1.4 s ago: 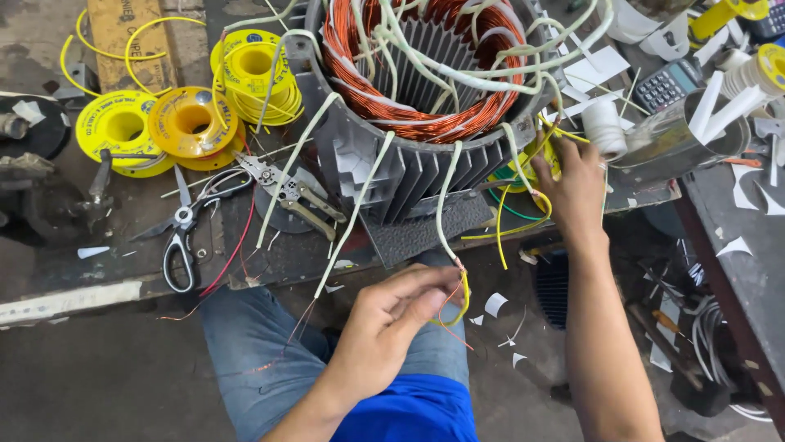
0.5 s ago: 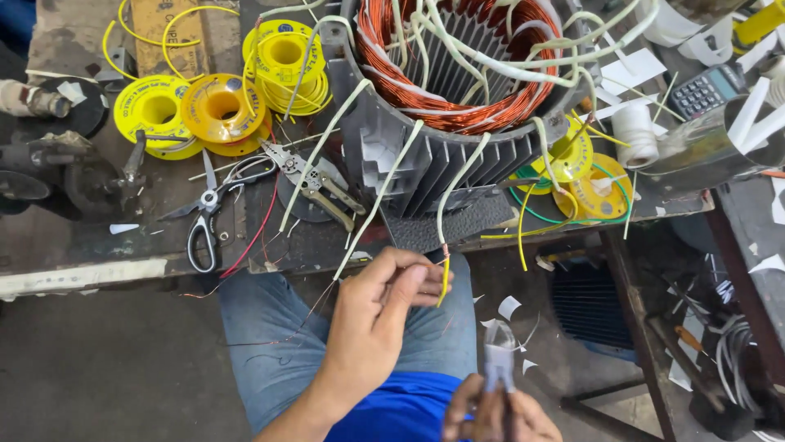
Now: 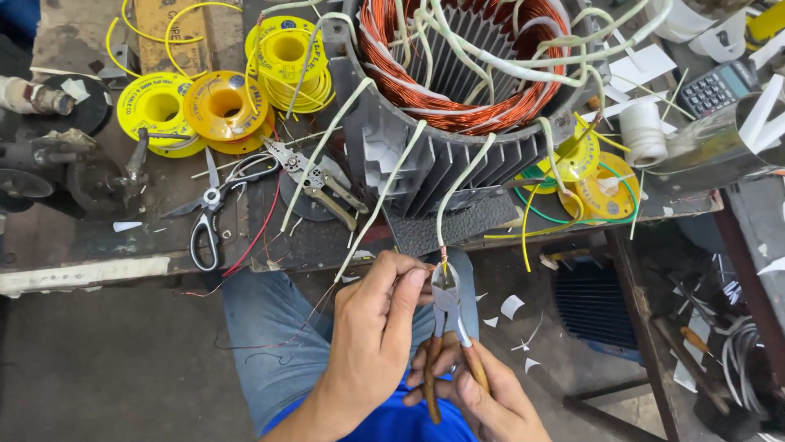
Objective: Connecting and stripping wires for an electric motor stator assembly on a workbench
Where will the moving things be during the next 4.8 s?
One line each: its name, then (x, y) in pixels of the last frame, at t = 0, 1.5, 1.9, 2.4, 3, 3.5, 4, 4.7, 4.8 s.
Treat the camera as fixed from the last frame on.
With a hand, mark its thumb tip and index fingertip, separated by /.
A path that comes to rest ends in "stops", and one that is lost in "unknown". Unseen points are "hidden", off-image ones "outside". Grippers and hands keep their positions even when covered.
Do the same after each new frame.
brown-handled cutting pliers: (448, 325) (436, 348) (620, 233) hidden hidden hidden hidden hidden hidden
beige-handled wire stripper: (312, 178) (312, 178) (312, 178) (312, 178) (312, 178) (282, 236) (368, 331) (476, 363) (477, 359)
yellow lead wire with copper splice: (443, 270) (421, 292) (421, 292) (421, 292) (421, 292) (421, 292) (421, 292) (315, 317) (308, 320)
left hand: (416, 274)/(427, 278) (300, 234)/(300, 243) (238, 149)/(241, 141) (281, 267)/(283, 265) (335, 198)/(290, 194) (281, 292)/(258, 273) (373, 390)/(362, 357) (412, 285)/(430, 275) (408, 283)/(422, 274)
right hand: (464, 380)/(435, 373) (449, 386)/(431, 385) (589, 244)/(597, 243) (518, 187)/(534, 187) (505, 303)/(500, 295) (373, 340)/(366, 305) (358, 330)/(373, 287) (459, 376)/(453, 361) (474, 383)/(467, 355)

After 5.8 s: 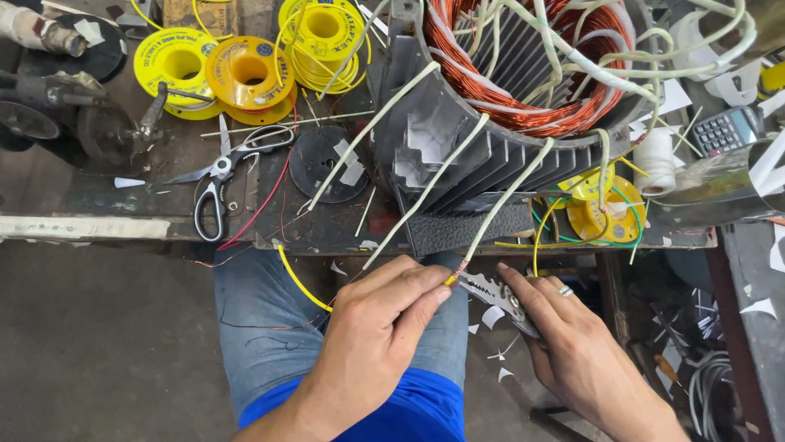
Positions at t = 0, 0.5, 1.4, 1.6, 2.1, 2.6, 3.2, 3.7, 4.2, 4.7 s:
beige-handled wire stripper: (510, 304) (503, 298) (507, 302) (511, 302) (510, 300) (510, 306) (434, 375) (346, 239) (320, 166) (332, 181)
yellow lead wire with copper splice: (328, 308) (325, 302) (329, 305) (330, 306) (327, 306) (325, 306) (350, 297) (338, 288) (425, 303) (427, 307)
left hand: (446, 288)/(455, 281) (440, 277)/(447, 269) (443, 281)/(449, 276) (444, 282)/(450, 277) (443, 277)/(447, 274) (445, 273)/(449, 267) (469, 272)/(485, 271) (450, 258)/(465, 231) (463, 259)/(480, 276) (480, 260)/(498, 273)
right hand: (540, 340)/(504, 268) (508, 327)/(495, 264) (511, 327)/(500, 266) (516, 327)/(508, 265) (517, 327)/(507, 263) (509, 329)/(504, 278) (413, 359)/(409, 364) (335, 310)/(345, 271) (316, 205)/(319, 164) (416, 338)/(408, 326)

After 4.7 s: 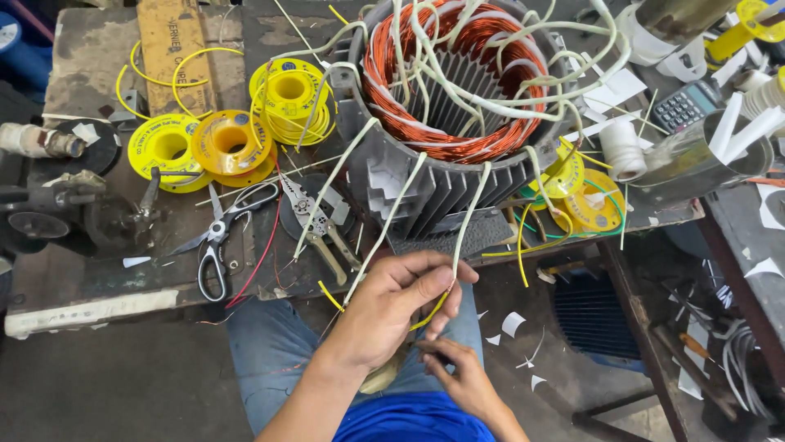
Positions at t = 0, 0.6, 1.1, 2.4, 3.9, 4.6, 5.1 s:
beige-handled wire stripper: (316, 225) (316, 225) (316, 225) (316, 225) (316, 225) (316, 224) (381, 296)
yellow lead wire with copper splice: (417, 325) (350, 305) (367, 303) (463, 403) (422, 350) (414, 342) (414, 342)
left hand: (453, 274)/(473, 282) (427, 291)/(445, 289) (441, 288)/(452, 286) (437, 280)/(457, 276) (238, 270)/(215, 258) (356, 258)/(324, 267) (389, 371)/(370, 354)
right hand: (425, 358)/(415, 347) (468, 293)/(447, 277) (455, 258)/(445, 270) (487, 302)/(480, 311) (489, 278)/(441, 285) (399, 306)/(389, 309) (385, 330)/(394, 283)

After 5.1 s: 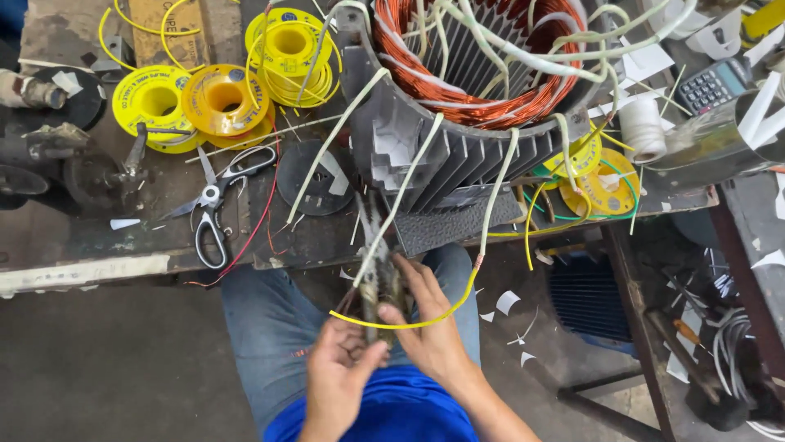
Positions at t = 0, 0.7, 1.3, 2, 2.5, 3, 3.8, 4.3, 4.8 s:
beige-handled wire stripper: (379, 270) (510, 332) (538, 300) (537, 304) (533, 302) (535, 301) (491, 328) (336, 250) (312, 166)
yellow lead wire with copper splice: (411, 325) (436, 310) (307, 361) (304, 352) (306, 351) (306, 345) (310, 350) (336, 305) (392, 295)
left hand: (383, 346)/(364, 328) (466, 267)/(494, 265) (456, 270)/(463, 266) (457, 274)/(461, 269) (457, 268)/(458, 269) (457, 267)/(457, 263) (465, 260)/(481, 270) (449, 251)/(461, 244) (368, 332)/(383, 320)
right hand: (381, 305)/(393, 257) (494, 359)/(486, 344) (550, 342)/(523, 269) (544, 340)/(520, 271) (538, 336)/(518, 276) (536, 343)/(515, 276) (481, 349)/(467, 324) (325, 279)/(326, 224) (393, 313)/(390, 291)

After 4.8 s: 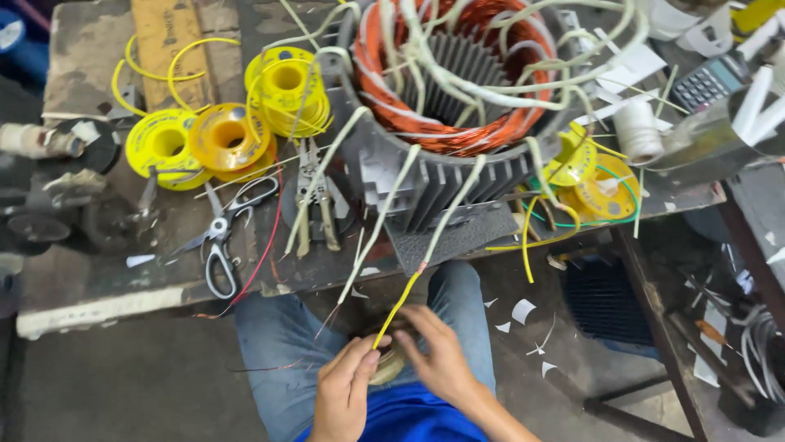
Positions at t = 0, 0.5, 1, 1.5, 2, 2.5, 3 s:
beige-handled wire stripper: (313, 194) (313, 194) (313, 194) (313, 194) (313, 194) (313, 194) (332, 247)
motor stator with copper windings: (444, 104) (444, 104) (464, 99) (473, 107) (481, 101) stops
yellow lead wire with copper splice: (392, 316) (437, 311) (474, 303) (543, 254) stops
curved piece of yellow wire: (175, 56) (175, 56) (175, 56) (175, 56) (175, 56) (181, 54) (92, 239)
black textured base plate: (451, 238) (451, 238) (457, 241) (353, 182) (342, 166) stops
left hand: (372, 354)/(388, 340) (426, 345)/(439, 339) (447, 345)/(452, 333) (264, 336)/(271, 331) (166, 92)/(172, 100) (185, 96)/(177, 94) (153, 296)/(145, 280)
right hand: (397, 333)/(393, 311) (454, 289)/(465, 260) (488, 259)/(478, 235) (530, 295)/(537, 287) (334, 317)/(326, 288) (301, 255)/(305, 203) (340, 300)/(340, 266)

